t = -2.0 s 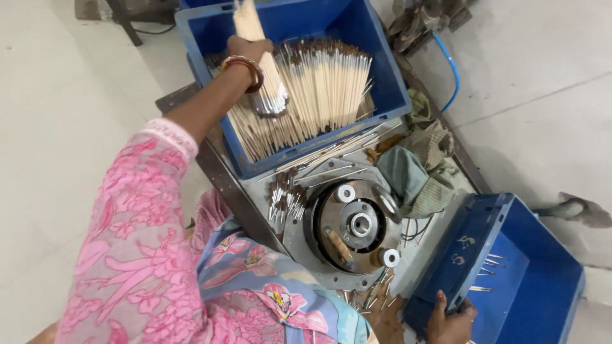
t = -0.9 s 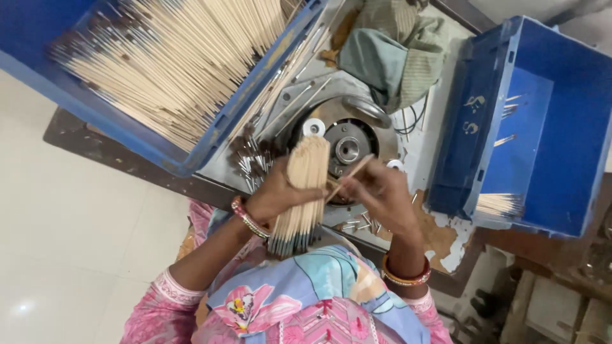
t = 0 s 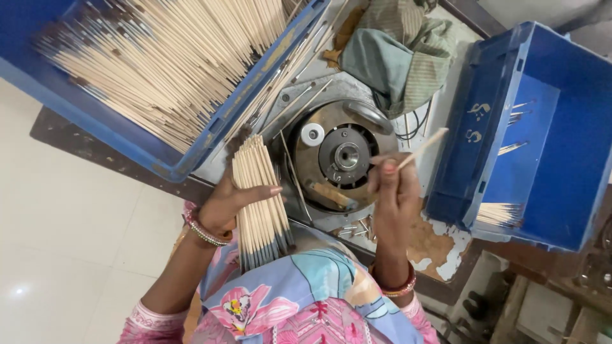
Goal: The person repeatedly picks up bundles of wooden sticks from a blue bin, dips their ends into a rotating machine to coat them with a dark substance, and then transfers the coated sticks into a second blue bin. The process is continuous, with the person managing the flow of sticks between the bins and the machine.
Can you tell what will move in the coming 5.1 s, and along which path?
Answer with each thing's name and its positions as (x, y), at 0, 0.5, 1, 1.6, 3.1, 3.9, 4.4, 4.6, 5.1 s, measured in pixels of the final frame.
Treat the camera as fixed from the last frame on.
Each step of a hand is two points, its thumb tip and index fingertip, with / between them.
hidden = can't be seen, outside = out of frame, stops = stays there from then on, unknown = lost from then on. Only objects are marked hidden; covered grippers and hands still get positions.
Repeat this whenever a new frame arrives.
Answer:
large bundle of wooden brush sticks: (259, 203) (234, 210) (215, 208) (223, 218) (280, 206) (300, 217) stops
small bunch of wooden brush sticks: (406, 161) (312, 147) (300, 145) (461, 200) (373, 164) (362, 164) (357, 167) (355, 168) (371, 162)
left hand: (272, 192)/(268, 168) (245, 193)/(241, 176) (231, 192)/(226, 161) (241, 205)/(243, 183) (294, 194)/(291, 175) (324, 210)/(322, 181) (327, 215)/(328, 184) (328, 219)/(331, 187) (328, 220)/(328, 189)
right hand: (389, 163)/(376, 163) (290, 149)/(291, 147) (302, 146)/(303, 135) (447, 182)/(437, 181) (374, 163)/(363, 173) (363, 165)/(353, 154) (354, 170)/(347, 159) (353, 171)/(343, 158) (380, 158)/(367, 146)

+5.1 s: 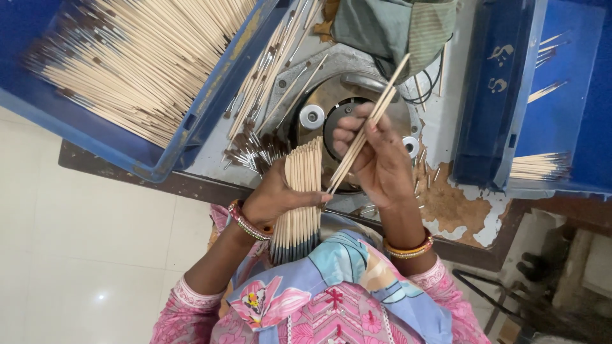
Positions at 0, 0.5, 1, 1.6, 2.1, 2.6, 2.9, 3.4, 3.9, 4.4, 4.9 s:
large bundle of wooden brush sticks: (299, 202) (296, 202) (296, 199) (280, 189) (269, 175) (252, 192) (264, 185) (260, 184) (290, 182) (258, 190) (281, 188)
small bunch of wooden brush sticks: (366, 129) (362, 136) (372, 131) (365, 157) (472, 136) (372, 134) (393, 149) (365, 126) (371, 158) (358, 130) (369, 122)
left hand: (326, 198)/(325, 165) (321, 198)/(321, 167) (319, 197)/(319, 168) (302, 178)/(299, 151) (296, 168)/(285, 148) (262, 170)/(261, 157) (286, 178)/(276, 149) (271, 161)/(274, 155) (310, 188)/(312, 153) (274, 175)/(271, 153) (298, 170)/(299, 159)
right hand: (375, 123)/(360, 111) (366, 130)/(355, 125) (373, 130)/(362, 125) (352, 149)/(347, 140) (447, 127)/(433, 131) (369, 136)/(372, 130) (377, 136)/(367, 135) (365, 141)/(365, 126) (354, 176)/(352, 160) (353, 141)/(349, 128) (388, 144)/(385, 125)

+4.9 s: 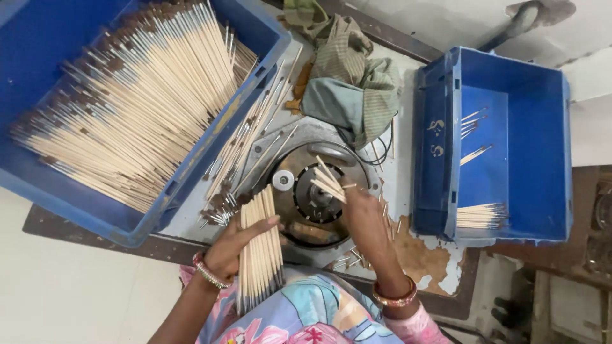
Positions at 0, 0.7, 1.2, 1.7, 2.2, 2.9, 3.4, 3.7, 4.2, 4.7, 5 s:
large bundle of wooden brush sticks: (259, 248) (263, 239) (257, 244) (247, 250) (263, 241) (272, 236) (246, 252) (271, 234) (249, 249) (259, 241) (247, 251)
small bunch of wooden brush sticks: (334, 186) (371, 195) (333, 200) (323, 192) (330, 211) (294, 228) (321, 191) (296, 225) (323, 188) stops
left hand: (275, 230)/(275, 220) (285, 231)/(278, 211) (277, 237)/(268, 210) (258, 227)/(258, 217) (289, 240)/(292, 208) (289, 238)/(290, 212) (257, 239)/(255, 220) (289, 235)/(293, 209) (259, 236)/(255, 215) (279, 227)/(279, 213) (261, 239)/(259, 220)
right hand: (351, 204)/(347, 188) (352, 210)/(347, 193) (319, 215)/(317, 203) (335, 206)/(334, 187) (330, 222)/(329, 215) (311, 233)/(311, 220) (335, 200)/(332, 185) (312, 237)/(311, 224) (334, 200)/(333, 183) (347, 200)/(348, 187) (335, 202)/(332, 186)

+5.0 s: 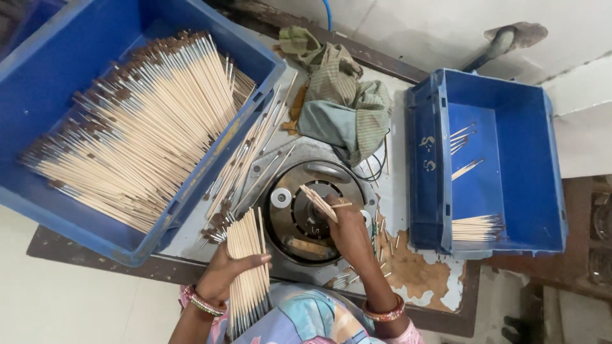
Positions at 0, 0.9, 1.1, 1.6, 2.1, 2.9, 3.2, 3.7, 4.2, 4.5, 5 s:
large bundle of wooden brush sticks: (248, 271) (249, 269) (266, 256) (247, 266) (260, 266) (247, 264) (255, 264) (248, 265) (268, 255) (250, 264) (272, 254)
small bunch of wooden brush sticks: (321, 204) (327, 208) (309, 239) (319, 206) (327, 200) (317, 206) (333, 218) (317, 210) (304, 241) (319, 208) (319, 237)
left hand: (260, 259)/(259, 240) (267, 255)/(261, 228) (291, 257)/(290, 232) (257, 254)/(255, 237) (282, 251)/(274, 236) (257, 245)/(257, 236) (271, 257)/(266, 235) (260, 251)/(262, 238) (288, 259)/(286, 227) (262, 242)/(264, 235) (289, 261)/(289, 231)
right hand: (331, 219)/(327, 204) (324, 226)/(319, 206) (324, 253)/(318, 234) (330, 222)/(326, 204) (334, 219)/(343, 201) (330, 220)/(330, 199) (319, 227)/(315, 213) (331, 218)/(330, 202) (311, 255)/(310, 237) (331, 217)/(330, 197) (316, 247)/(317, 230)

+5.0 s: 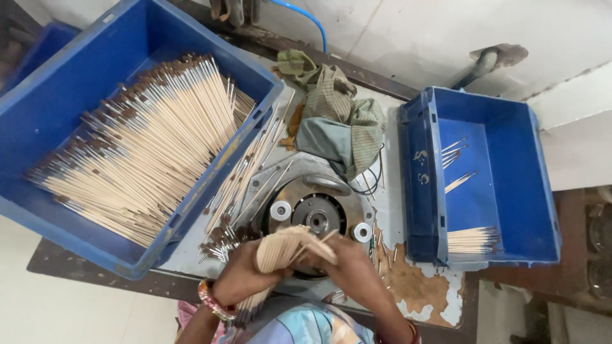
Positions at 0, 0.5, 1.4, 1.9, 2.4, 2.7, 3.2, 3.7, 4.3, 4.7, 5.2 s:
large bundle of wooden brush sticks: (272, 265) (246, 276) (249, 279) (253, 278) (263, 265) (250, 274) (272, 261) (248, 276) (255, 276) (260, 271) (248, 276)
small bunch of wooden brush sticks: (318, 247) (320, 218) (325, 220) (315, 220) (293, 255) (317, 222) (297, 252) (316, 218) (317, 221) (300, 240) (316, 218)
left hand: (289, 272)/(289, 243) (261, 267)/(257, 250) (266, 270)/(261, 252) (264, 256)/(264, 248) (280, 266)/(279, 245) (269, 257)/(264, 247) (286, 270)/(286, 241) (257, 268)/(256, 254) (265, 254)/(266, 246) (281, 265)/(277, 245) (252, 257)/(253, 247)
right hand: (315, 257)/(316, 241) (324, 230)/(321, 217) (327, 232)/(322, 218) (334, 231)/(331, 215) (305, 257)/(304, 244) (334, 231)/(333, 213) (303, 264)/(307, 252) (326, 230)/(327, 213) (334, 229)/(333, 210) (303, 250)/(306, 238) (329, 229)/(328, 213)

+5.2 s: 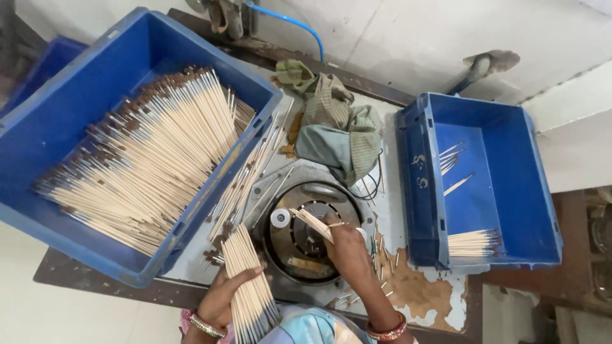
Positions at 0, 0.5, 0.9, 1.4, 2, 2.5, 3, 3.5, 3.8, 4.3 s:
large bundle of wooden brush sticks: (249, 285) (260, 271) (247, 286) (261, 281) (272, 271) (247, 287) (258, 281) stops
small bunch of wooden brush sticks: (315, 225) (351, 226) (316, 221) (320, 223) (304, 261) (316, 221) (322, 226) (302, 247) (323, 225) (305, 242)
left hand: (253, 265)/(253, 256) (280, 268)/(275, 251) (256, 277)/(254, 263) (279, 266)/(272, 253) (293, 275)/(290, 251) (257, 273)/(252, 258) (275, 266)/(269, 255) (280, 272)/(275, 249) (276, 266)/(271, 256) (277, 274)/(273, 250)
right hand: (327, 236)/(326, 219) (330, 245)/(332, 232) (326, 233)/(325, 217) (335, 234)/(339, 219) (302, 271)/(305, 256) (325, 235)/(326, 218) (335, 235)/(338, 220) (302, 255)/(306, 243) (337, 236)/(337, 220) (300, 251)/(304, 238)

